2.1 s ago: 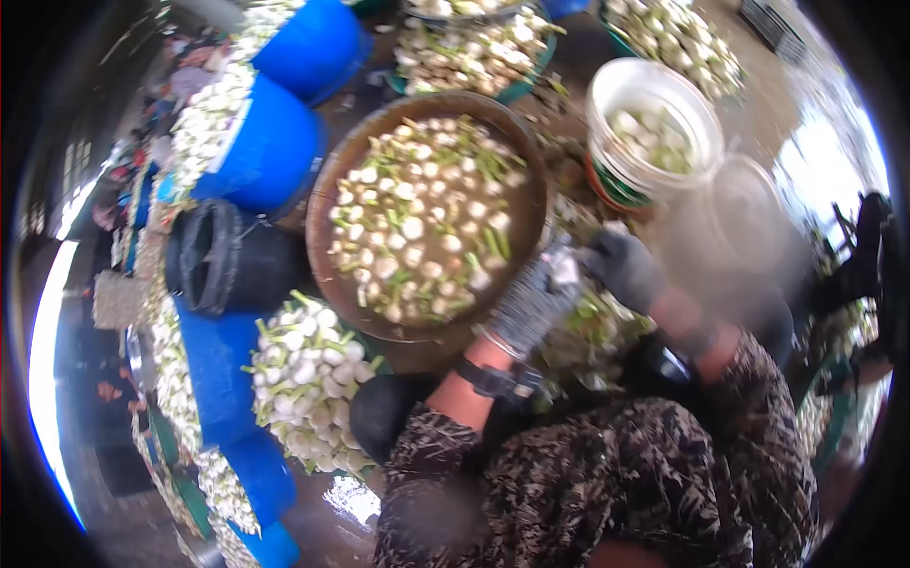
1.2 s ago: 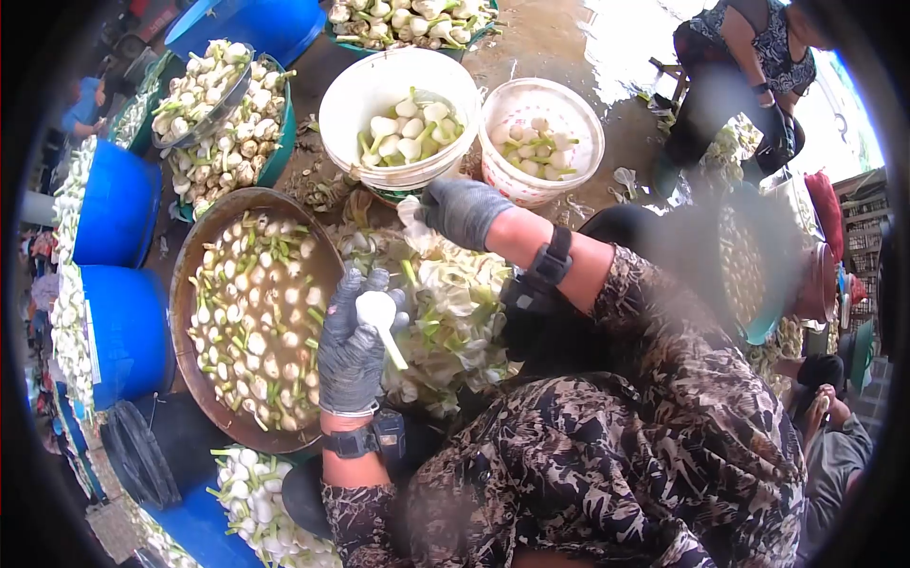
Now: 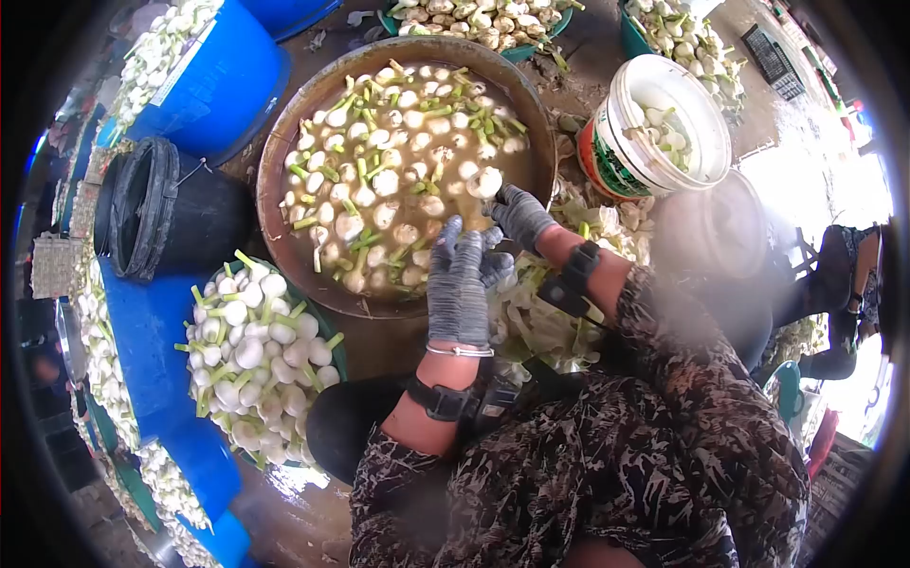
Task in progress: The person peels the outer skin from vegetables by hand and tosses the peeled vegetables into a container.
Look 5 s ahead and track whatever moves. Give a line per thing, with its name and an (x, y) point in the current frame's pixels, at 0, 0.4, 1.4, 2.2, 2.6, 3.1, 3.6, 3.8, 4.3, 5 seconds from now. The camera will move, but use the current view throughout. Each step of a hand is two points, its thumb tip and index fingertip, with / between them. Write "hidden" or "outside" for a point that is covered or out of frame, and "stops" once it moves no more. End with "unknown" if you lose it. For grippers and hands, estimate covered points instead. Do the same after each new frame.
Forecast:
white garlic bulb with green stem: (486, 182) (563, 231) (589, 245) (614, 263) (607, 270) (606, 270) (602, 264) (602, 262) (625, 285) (643, 253)
left hand: (472, 234)/(464, 217) (550, 248)/(560, 228) (586, 257)/(579, 220) (614, 273)/(599, 232) (625, 286)/(596, 225) (624, 296)/(617, 244) (612, 283)/(599, 230) (610, 281)/(607, 240) (634, 266)/(626, 246) (640, 254)/(639, 220)
right hand: (485, 210)/(480, 200) (584, 247)/(572, 223) (616, 245)/(621, 241) (659, 204)/(660, 201) (635, 275)/(636, 256) (624, 264)/(628, 257) (621, 272)/(615, 263) (622, 255)/(617, 250) (652, 253)/(649, 246) (654, 287)/(642, 298)

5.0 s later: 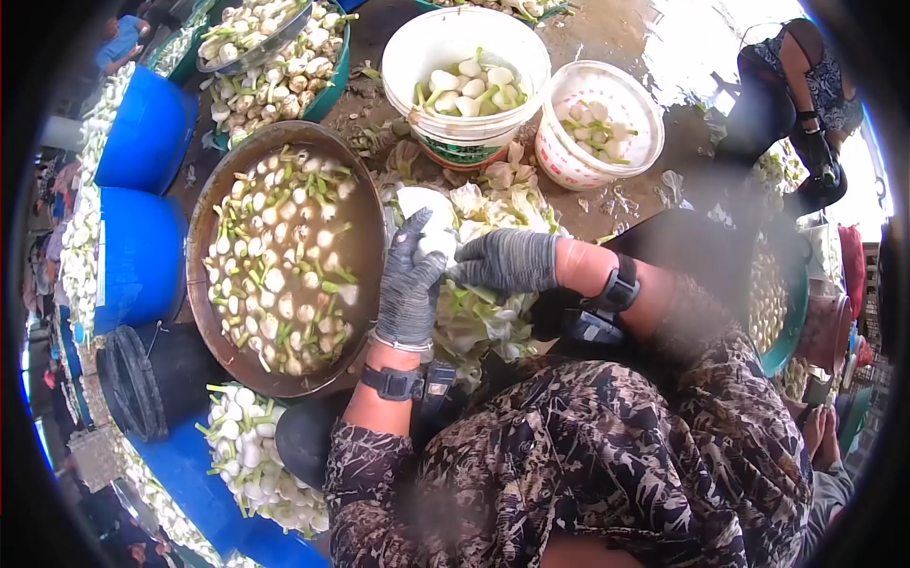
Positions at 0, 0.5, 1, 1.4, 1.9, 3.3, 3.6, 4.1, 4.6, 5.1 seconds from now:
white garlic bulb with green stem: (437, 244) (471, 205) hidden hidden hidden hidden hidden hidden hidden hidden
white garlic bulb with green stem: (348, 294) (348, 294) (348, 294) (348, 294) (315, 302) (362, 274) (355, 295) (374, 300) (400, 294) (390, 284)
left hand: (433, 248)/(424, 212) (393, 241)/(395, 223) (385, 291)/(388, 272) (310, 314)/(306, 298) (312, 301)/(344, 288) (369, 287)/(354, 261) (343, 309)/(343, 267) (387, 304)/(377, 263) (416, 309)/(383, 253) (414, 293)/(369, 234)
right hand: (453, 276)/(469, 283) (495, 239)/(496, 229) (340, 219)/(351, 217) (354, 299)/(355, 291) (353, 294)/(360, 302) (383, 248)/(388, 238) (420, 184)/(420, 178) (387, 288)/(393, 277) (402, 278)/(410, 276) (397, 252)/(410, 250)

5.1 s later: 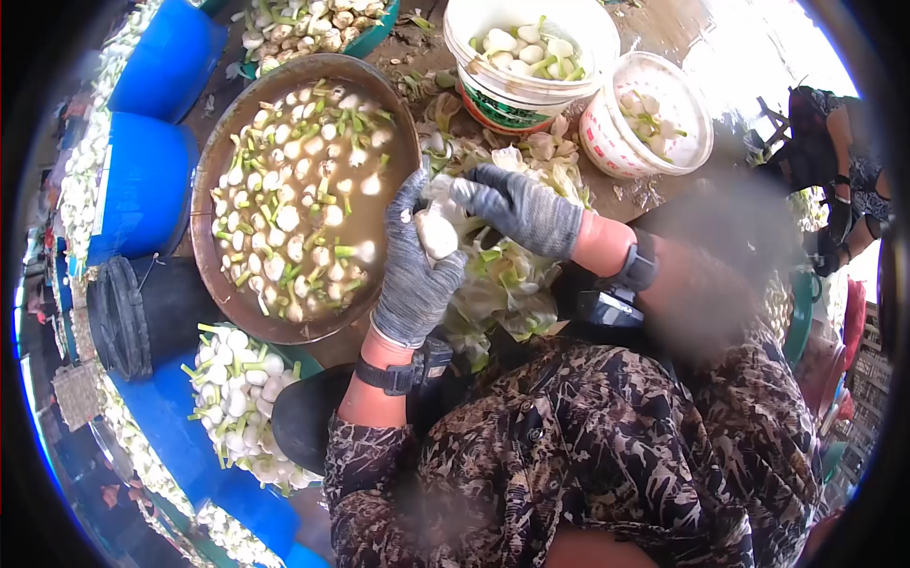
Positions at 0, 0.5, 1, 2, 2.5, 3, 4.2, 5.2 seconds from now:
white garlic bulb with green stem: (437, 233) (437, 218) (424, 224) (437, 237) (466, 247) (398, 222) (408, 221) hidden
left hand: (462, 247)/(424, 174) (443, 230)/(427, 196) (426, 236)/(411, 204) (451, 243)/(449, 214) (470, 260)/(467, 224) (420, 234)/(395, 201) (423, 239)/(394, 193) (412, 235)/(396, 203)
right hand: (453, 199)/(461, 201) (471, 182)/(479, 191) (462, 254)/(468, 240) (456, 243)/(454, 184) (478, 200)/(483, 188) (457, 191)/(458, 180) (467, 181)/(467, 172) (575, 37)/(536, 53)

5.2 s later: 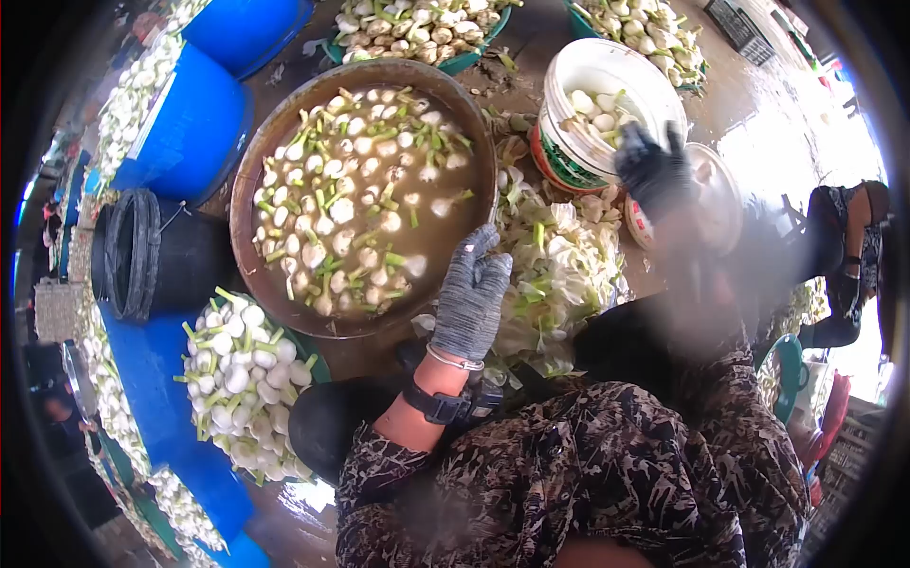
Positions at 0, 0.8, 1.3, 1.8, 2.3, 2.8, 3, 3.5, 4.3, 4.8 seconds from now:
white garlic bulb with green stem: (414, 264) (449, 225) (522, 240) (530, 240) (521, 244) (525, 252) (525, 249) (522, 249) (551, 257) (544, 275)
left hand: (498, 261)/(488, 228) (425, 241)/(436, 234) (517, 247)/(502, 227) (530, 247)/(509, 227) (523, 253)/(508, 227) (523, 263)/(508, 238) (523, 263)/(511, 234) (513, 266)/(499, 228) (539, 268)/(539, 227) (557, 291)/(548, 238)
right hand: (668, 129)/(630, 131) (448, 254)/(441, 201) (558, 236)/(565, 228) (560, 234)/(563, 227) (570, 232)/(569, 224) (558, 252)/(563, 240) (555, 253)/(562, 244) (584, 225)/(585, 215) (594, 225)/(590, 209) (561, 264)/(565, 254)

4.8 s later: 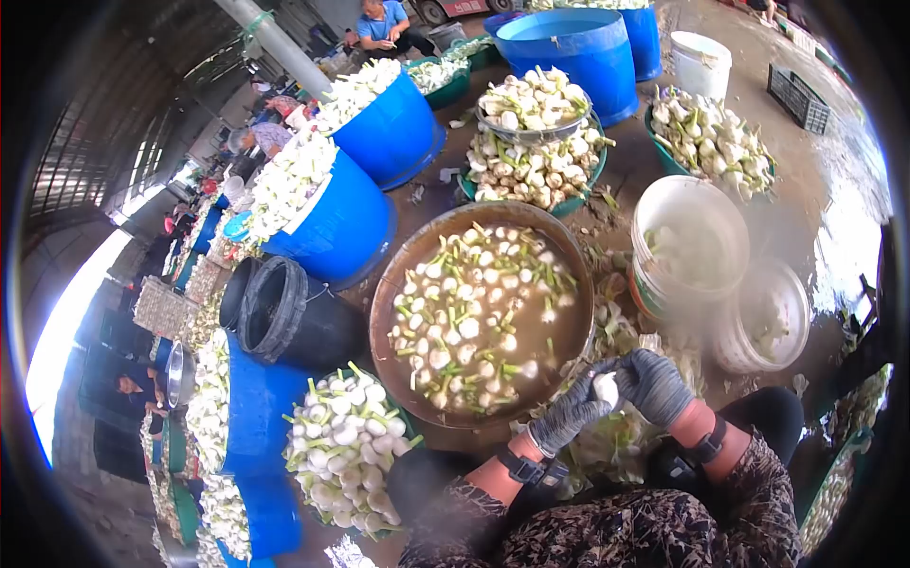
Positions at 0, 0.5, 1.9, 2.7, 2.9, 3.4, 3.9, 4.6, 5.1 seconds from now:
white garlic bulb with green stem: hidden hidden (505, 367) (552, 352) (586, 356) (612, 357) (603, 361) (607, 395) (601, 390)
left hand: (612, 399)/(614, 360) (601, 390)/(593, 350) (574, 383)/(574, 361) (560, 360)/(555, 345) (587, 363)/(579, 340) (606, 367)/(596, 343) (583, 361)/(599, 342) (614, 409)/(615, 364) (611, 401)/(610, 360)
right hand: (621, 380)/(625, 373) (604, 370)/(607, 374) (600, 271)/(600, 253) (564, 333)/(569, 336) (612, 341)/(610, 337) (631, 350)/(635, 348) (647, 331)/(652, 325) (619, 374)/(623, 372) (614, 378)/(625, 375)

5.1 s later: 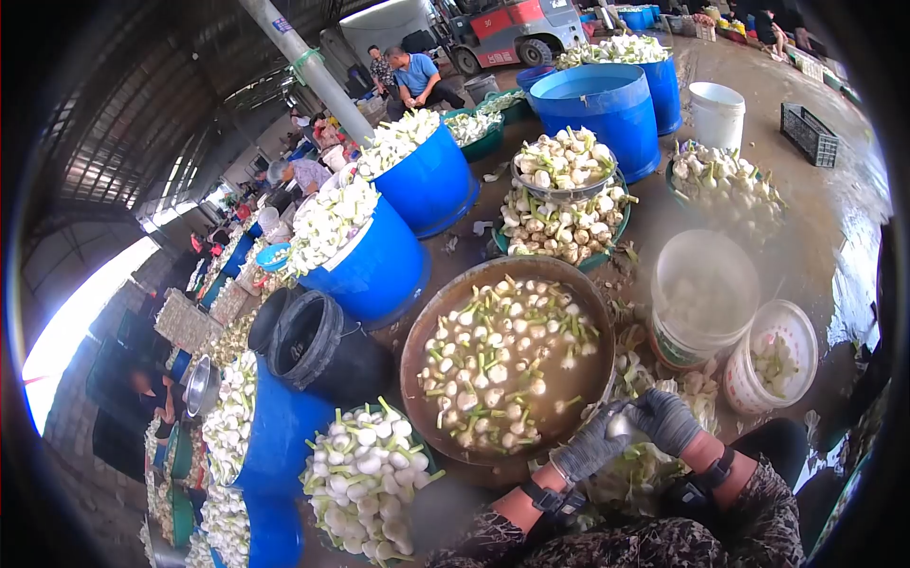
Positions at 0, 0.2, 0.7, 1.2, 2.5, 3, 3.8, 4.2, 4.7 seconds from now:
white garlic bulb with green stem: (619, 423) (618, 417) (624, 427) (613, 426) (768, 324) hidden hidden hidden hidden
white garlic bulb with green stem: hidden hidden hidden hidden hidden hidden (573, 371) (595, 401) (588, 405)
left hand: (627, 436)/(627, 399) (626, 430)/(624, 396) (621, 435)/(633, 408) (606, 407)/(613, 417) (632, 458)/(635, 449) (617, 436)/(621, 425) (561, 385)/(557, 373) (597, 403)/(598, 391) (597, 407)/(581, 395)
right hand: (630, 414)/(640, 412) (630, 412)/(639, 410) (648, 397)/(653, 391) (619, 433)/(625, 441) (742, 329)/(731, 337) (646, 304)/(645, 316) (574, 376)/(584, 365) (605, 399)/(605, 387) (607, 401)/(613, 395)

